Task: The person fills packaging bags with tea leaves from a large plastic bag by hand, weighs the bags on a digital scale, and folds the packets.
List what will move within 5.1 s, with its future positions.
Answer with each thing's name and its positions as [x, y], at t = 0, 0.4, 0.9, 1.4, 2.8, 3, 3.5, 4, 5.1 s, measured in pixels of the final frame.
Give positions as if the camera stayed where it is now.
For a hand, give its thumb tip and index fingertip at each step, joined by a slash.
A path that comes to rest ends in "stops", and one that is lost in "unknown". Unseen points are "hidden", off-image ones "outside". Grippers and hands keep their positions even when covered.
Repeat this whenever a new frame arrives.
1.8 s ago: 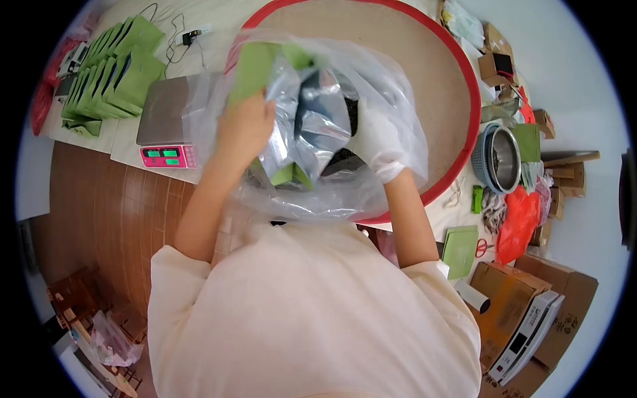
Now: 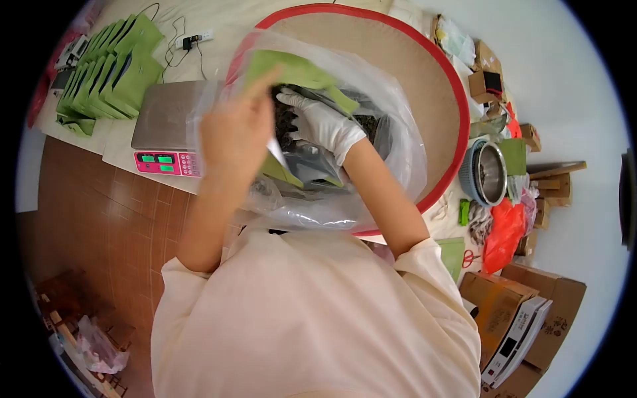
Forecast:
green foil-lined tea pouch: [294, 119] [289, 114] [281, 113] [283, 108] [311, 139] [322, 128] [317, 125] [310, 119] [298, 107]
large clear plastic bag of tea leaves: [343, 144] [343, 144] [343, 144] [343, 144] [343, 144] [343, 144] [343, 144] [341, 157] [327, 156]
left hand: [265, 99]/[277, 69] [241, 75]/[257, 60] [219, 70]/[235, 51] [222, 63]/[238, 45] [315, 79]/[315, 73] [311, 72]/[310, 71] [310, 67]/[303, 60] [302, 60]/[292, 53] [231, 53]/[230, 40]
right hand: [295, 93]/[284, 93] [367, 109]/[350, 110] [332, 173]/[341, 147] [303, 180]/[298, 137] [315, 110]/[307, 98] [366, 123]/[348, 113] [382, 218]/[378, 198] [390, 197]/[395, 197] [325, 204]/[321, 165]

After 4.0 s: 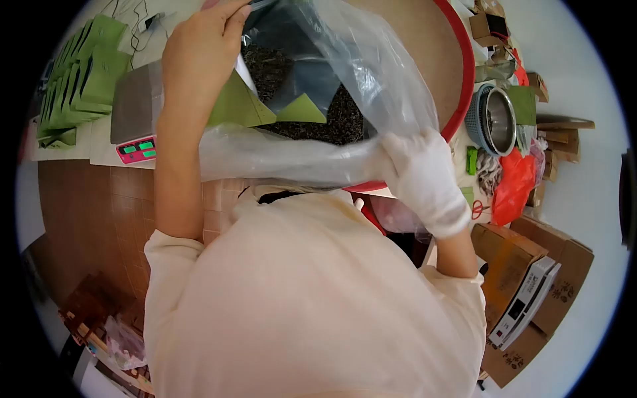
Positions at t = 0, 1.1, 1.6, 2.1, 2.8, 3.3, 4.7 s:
green foil-lined tea pouch: [274, 75] [250, 65] [102, 131] [193, 95] [206, 91] [175, 96] [184, 95]
large clear plastic bag of tea leaves: [318, 114] [300, 113] stops
left hand: [248, 8]/[239, 3] [152, 29]/[153, 15] unknown
right hand: [385, 158]/[392, 158] [314, 165]/[305, 121] [313, 156]/[300, 123] [313, 111]/[304, 95] [218, 64]/[208, 36] [289, 122]/[291, 74] [156, 78]/[163, 44]

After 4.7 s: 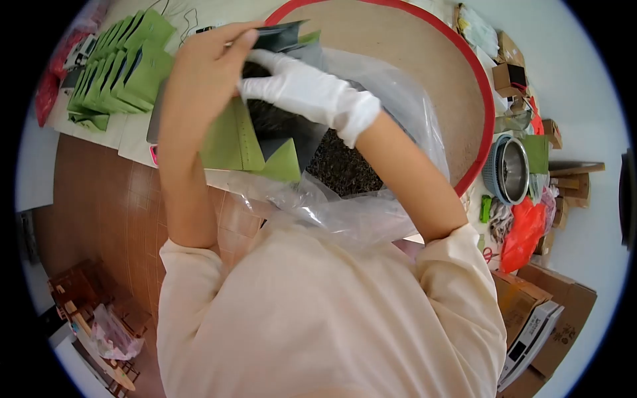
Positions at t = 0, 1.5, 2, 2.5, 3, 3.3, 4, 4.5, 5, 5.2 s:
green foil-lined tea pouch: [261, 117] [206, 121] [209, 128] [225, 128] [251, 139] [232, 116] [200, 128] [208, 130] [219, 126] [214, 128]
left hand: [255, 36]/[262, 27] [143, 81]/[140, 69] [142, 91]/[140, 80] [167, 79]/[168, 68] [246, 44]/[250, 39] [200, 45]/[210, 35] [138, 91]/[142, 74] [149, 96]/[153, 76] [163, 86]/[170, 67] [151, 95]/[156, 77]
right hand: [239, 94]/[241, 63] [325, 192]/[311, 146] [319, 185]/[310, 167] [330, 167]/[326, 154] [267, 113]/[265, 97] [250, 98]/[228, 75] [341, 153]/[357, 123] [341, 198]/[342, 141] [315, 185]/[304, 156] [320, 193]/[315, 175]

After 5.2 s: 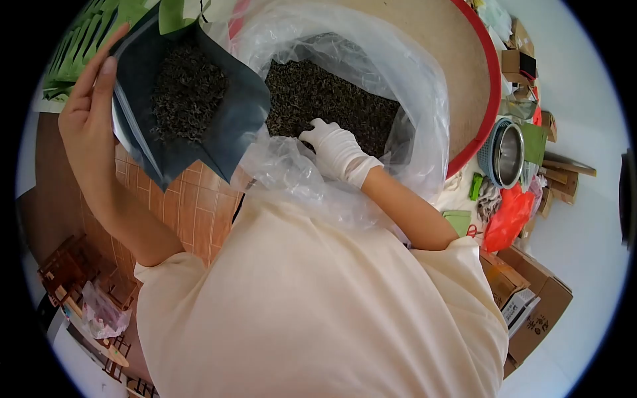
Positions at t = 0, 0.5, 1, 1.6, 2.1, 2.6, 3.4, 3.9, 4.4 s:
green foil-lined tea pouch: [189, 92] [206, 87] [197, 76] [167, 107] [154, 107] [158, 107] [164, 98] [136, 56] [131, 72]
left hand: [110, 60]/[118, 37] [153, 16]/outside [142, 13]/outside [105, 72]/[117, 46] [94, 101]/[96, 83] [86, 104]/[87, 84] [88, 83]/[96, 66] [93, 61]/[90, 55] [84, 81]/[92, 92]
right hand: [312, 161]/[306, 140] [348, 117]/[333, 98] [172, 99]/[172, 51] [210, 88]/[165, 85] [277, 117]/[274, 77] [298, 158]/[291, 145] [331, 115]/[319, 104] [327, 126]/[319, 114] [323, 127]/[323, 101]

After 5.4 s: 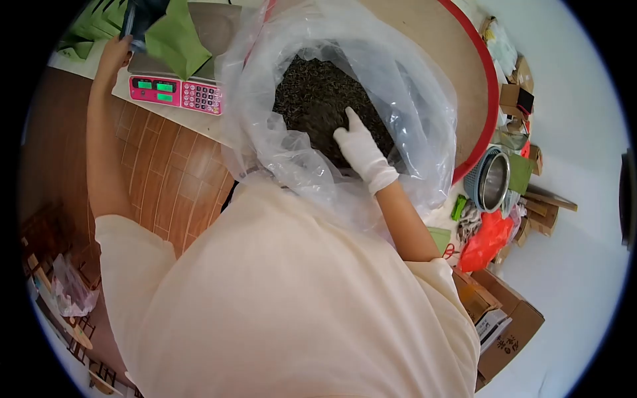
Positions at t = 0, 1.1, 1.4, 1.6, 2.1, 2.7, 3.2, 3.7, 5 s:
green foil-lined tea pouch: [167, 35] [240, 53] [289, 67] [304, 73] [278, 39] [182, 58] [206, 60] [223, 75] [177, 15]
left hand: [131, 35]/[129, 45] outside outside outside outside [103, 27]/[115, 13] [118, 21]/[124, 14] [144, 17]/[158, 5] outside
right hand: [338, 134]/[355, 107] [348, 147]/[335, 135] [420, 135]/[404, 110] [420, 105]/[392, 75] [396, 119]/[372, 107] [324, 174]/[319, 137] [297, 141]/[287, 113] [330, 138]/[323, 120] [346, 132]/[338, 125]

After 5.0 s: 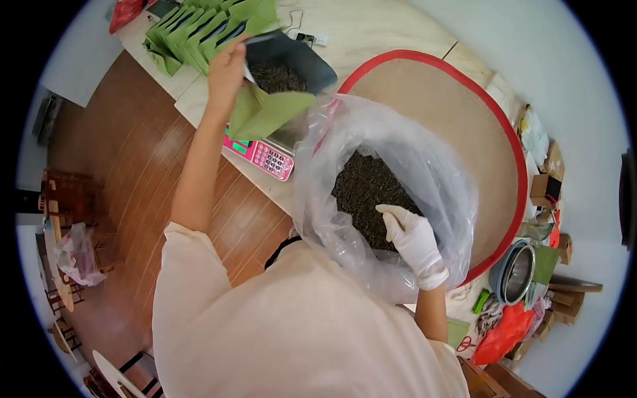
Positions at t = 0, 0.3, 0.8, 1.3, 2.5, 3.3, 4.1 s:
green foil-lined tea pouch: [274, 88] [259, 82] [258, 88] stops
left hand: [236, 44]/[244, 37] [227, 68]/[228, 65] [224, 107]/[219, 95] [264, 142]/[264, 128] [313, 147]/[323, 136] [320, 163]/[330, 154] [318, 164]/[293, 138]
right hand: [386, 217]/[381, 211] [396, 216]/[394, 211] [417, 221]/[415, 222] [396, 236]/[397, 230] [403, 220]/[392, 204] [393, 224]/[391, 206] [514, 286]/[508, 274]

